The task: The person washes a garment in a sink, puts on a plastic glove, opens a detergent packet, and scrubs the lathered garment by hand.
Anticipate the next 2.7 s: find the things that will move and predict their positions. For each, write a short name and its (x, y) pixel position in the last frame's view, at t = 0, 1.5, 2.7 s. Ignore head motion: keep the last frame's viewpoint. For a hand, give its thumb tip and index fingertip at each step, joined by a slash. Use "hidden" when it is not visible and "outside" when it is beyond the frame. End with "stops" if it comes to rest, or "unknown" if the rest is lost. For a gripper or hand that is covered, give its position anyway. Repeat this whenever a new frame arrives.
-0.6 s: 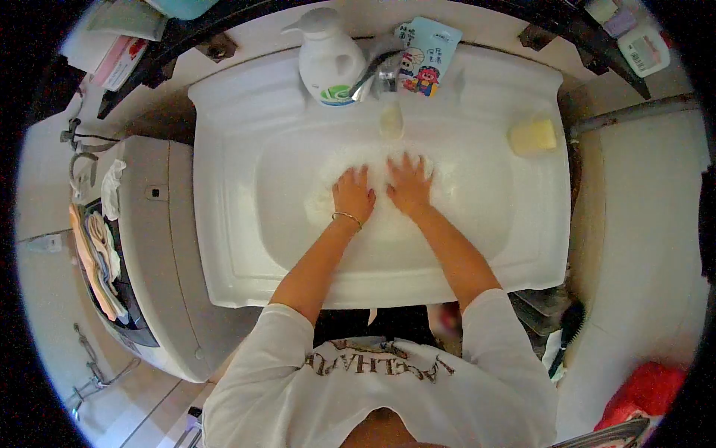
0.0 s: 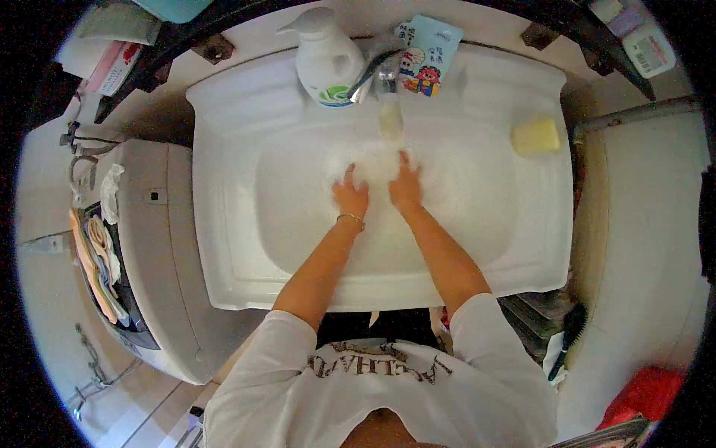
small white garment: (377, 181) (366, 192) (379, 175)
left hand: (364, 176)/(357, 165) (361, 168)/(361, 162) (373, 188)/(367, 173)
right hand: (388, 180)/(399, 157) (361, 185)/(372, 167) (389, 190)/(388, 169)

